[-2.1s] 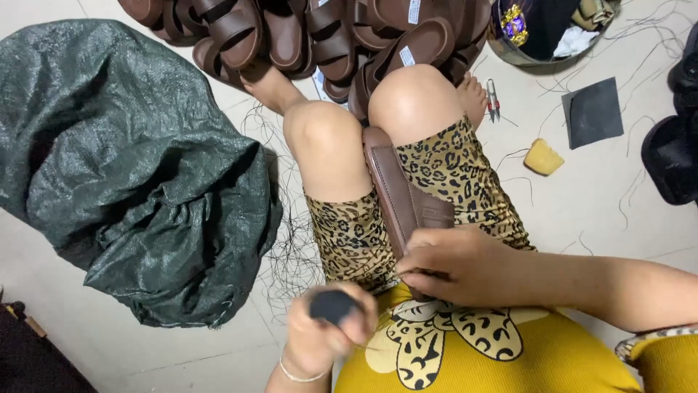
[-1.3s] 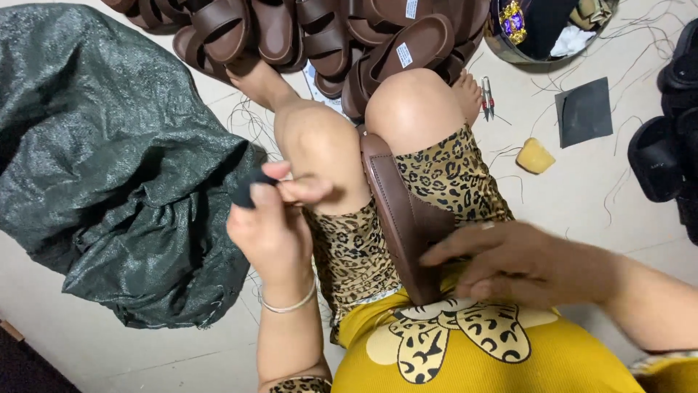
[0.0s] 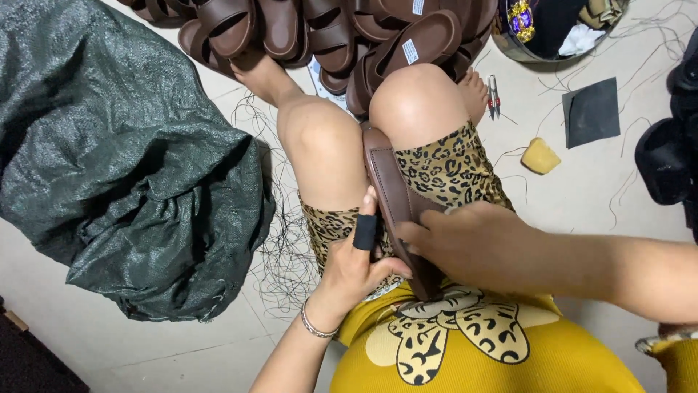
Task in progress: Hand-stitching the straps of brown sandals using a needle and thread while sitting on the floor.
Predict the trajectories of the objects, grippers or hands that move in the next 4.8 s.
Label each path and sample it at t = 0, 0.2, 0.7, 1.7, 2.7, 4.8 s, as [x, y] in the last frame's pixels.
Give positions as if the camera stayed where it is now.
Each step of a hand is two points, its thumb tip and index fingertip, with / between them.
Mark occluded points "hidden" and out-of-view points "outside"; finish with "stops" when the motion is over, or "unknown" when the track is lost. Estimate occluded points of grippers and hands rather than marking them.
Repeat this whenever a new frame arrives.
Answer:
brown sandal with stitched strap: [399, 207] [401, 216] [407, 218] [406, 216] [411, 218] hidden
stitching awl needle: [408, 245] [415, 246] [506, 225] [451, 236] [507, 234] [427, 236]
left hand: [411, 273]/[367, 199] [385, 265]/[373, 238] [360, 252]/[354, 240] [416, 275]/[383, 208] [321, 247]/[315, 240] unknown
right hand: [439, 247]/[421, 238] [421, 251]/[406, 230] [537, 245]/[476, 213] [472, 258]/[433, 239] [498, 260]/[468, 231] [440, 238]/[445, 230]

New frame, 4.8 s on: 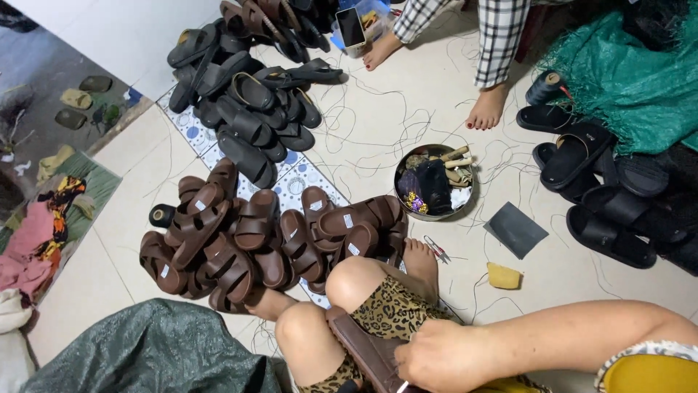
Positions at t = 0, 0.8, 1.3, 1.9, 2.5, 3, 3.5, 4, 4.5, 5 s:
brown sandal with stitched strap: hidden hidden hidden outside [376, 375] [374, 371] [374, 371] [374, 371] [374, 371] [370, 367]
stitching awl needle: [404, 386] hidden hidden outside outside [421, 380] [438, 366] [425, 378] [411, 390] [421, 378]

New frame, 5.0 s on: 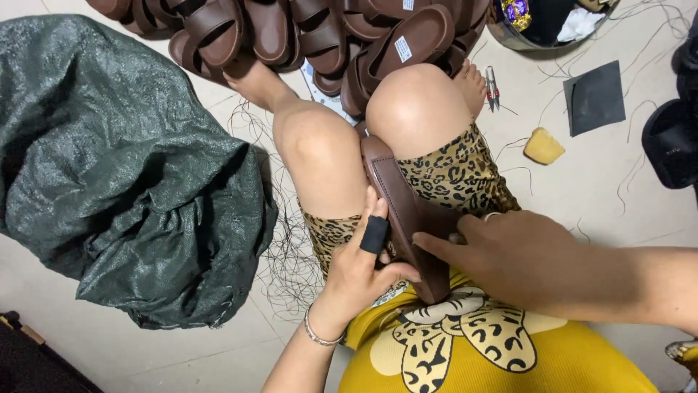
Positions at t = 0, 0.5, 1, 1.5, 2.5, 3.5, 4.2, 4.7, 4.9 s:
stitching awl needle: [449, 239] [421, 241] [483, 236] hidden hidden [444, 227] [423, 232] [527, 265] [480, 251]
dark stitching thread: hidden hidden hidden hidden hidden hidden hidden [448, 259] [424, 244]
left hand: [421, 275]/[381, 206] [367, 278]/[374, 287] [365, 249]/[351, 224] [369, 263]/[372, 251] [401, 296]/[379, 317] [417, 267]/[383, 195] [389, 254]/[390, 240] [333, 251]/[321, 228] [349, 255]/[345, 234]
right hand: [472, 260]/[421, 236] [427, 254]/[416, 223] [463, 257]/[456, 252] [468, 206]/[464, 214] [461, 195]/[475, 235] [474, 247]/[421, 223] [456, 246]/[435, 229] [506, 283]/[510, 293] [450, 278]/[447, 258]

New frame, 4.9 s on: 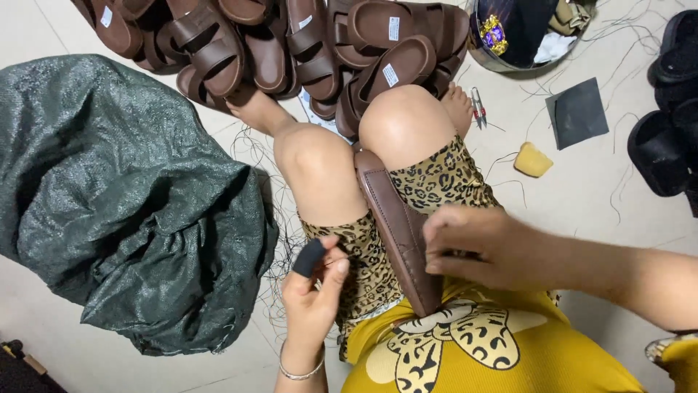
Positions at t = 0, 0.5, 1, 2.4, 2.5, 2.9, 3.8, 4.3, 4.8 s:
stitching awl needle: [462, 254] [459, 238] [455, 225] [424, 248] [416, 250] [413, 243] [489, 228] [458, 244] hidden
dark stitching thread: [412, 251] [407, 247] [410, 241] hidden hidden hidden [434, 236] [430, 245] [432, 207]
left hand: [343, 265]/[339, 246] [349, 268]/[350, 249] [323, 253]/[314, 243] [361, 258]/[358, 245] [362, 258]/[361, 246] [373, 267]/[372, 251] [305, 268]/[303, 254] [335, 262]/[333, 245] [241, 263]/[241, 257]
right hand: [436, 281]/[433, 263] [443, 211]/[446, 227] [437, 238]/[436, 220] [425, 249]/[404, 233] [422, 247]/[399, 235] [425, 245]/[403, 226] [459, 262]/[441, 211] [489, 246]/[464, 238] [623, 83]/[627, 57]

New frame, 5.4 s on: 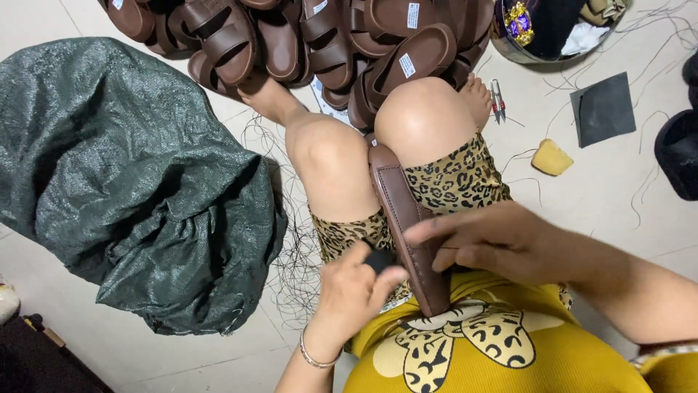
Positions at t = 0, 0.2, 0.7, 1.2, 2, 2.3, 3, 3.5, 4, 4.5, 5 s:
stitching awl needle: hidden hidden [431, 235] [449, 229] [474, 225] [477, 237] hidden hidden hidden [432, 229] [426, 228]
dark stitching thread: [450, 156] [451, 137] hidden hidden hidden hidden hidden hidden [423, 138] [409, 129] [409, 129]
left hand: [402, 275]/[371, 280] [411, 305]/[384, 322] [372, 267]/[343, 222] [416, 267]/[380, 204] [379, 256]/[376, 237] [348, 250]/[332, 227] [250, 249]/[244, 239] [392, 273]/[369, 239] [370, 302]/[377, 320] [408, 271]/[370, 203] [415, 261]/[376, 201]
right hand: [460, 251]/[423, 241] [444, 203]/[469, 240] [472, 251]/[427, 224] [474, 248]/[422, 228] [523, 222]/[474, 212] [447, 264]/[451, 268] unknown

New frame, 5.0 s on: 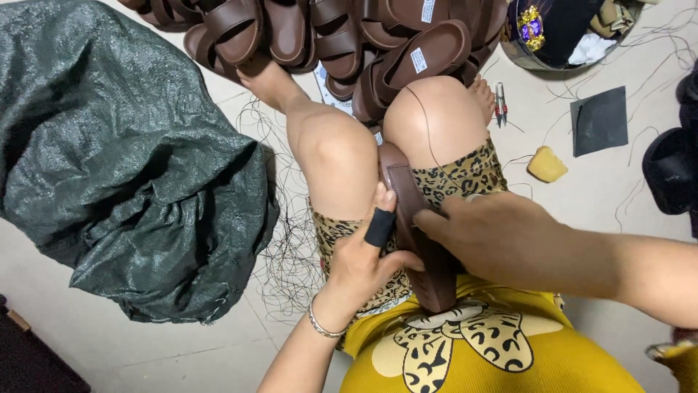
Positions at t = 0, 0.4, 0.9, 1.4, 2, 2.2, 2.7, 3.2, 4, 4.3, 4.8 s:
brown sandal with stitched strap: [417, 229] [420, 230] [422, 232] [422, 232] [427, 232] [422, 232] [421, 241] [404, 239] [424, 232] stops
stitching awl needle: [436, 229] [432, 228] [431, 229] [431, 230] [492, 228] [486, 242] [442, 241] [499, 209] [619, 142] [477, 258] [571, 139]
dark stitching thread: [426, 126] [442, 127] [440, 129] [442, 129] [458, 127] [461, 128] [456, 128] [452, 129] hidden hidden hidden
left hand: [422, 261]/[389, 199] [380, 272]/[388, 265] [382, 297]/[389, 282] [377, 246]/[384, 244] [368, 238]/[356, 216] [420, 276]/[388, 216] [453, 286]/[394, 217] [417, 281]/[392, 265] [387, 278]/[404, 279] [339, 197]/[334, 191] [238, 161]/[246, 175]
right hand: [462, 240]/[431, 223] [438, 238]/[421, 214] [436, 238]/[424, 218] [432, 237]/[420, 214] [461, 245]/[466, 254] [460, 264]/[468, 272] [456, 240]/[450, 227] [424, 243]/[430, 246] [580, 143]/[577, 116] [475, 262]/[472, 248] [524, 145]/[522, 137]

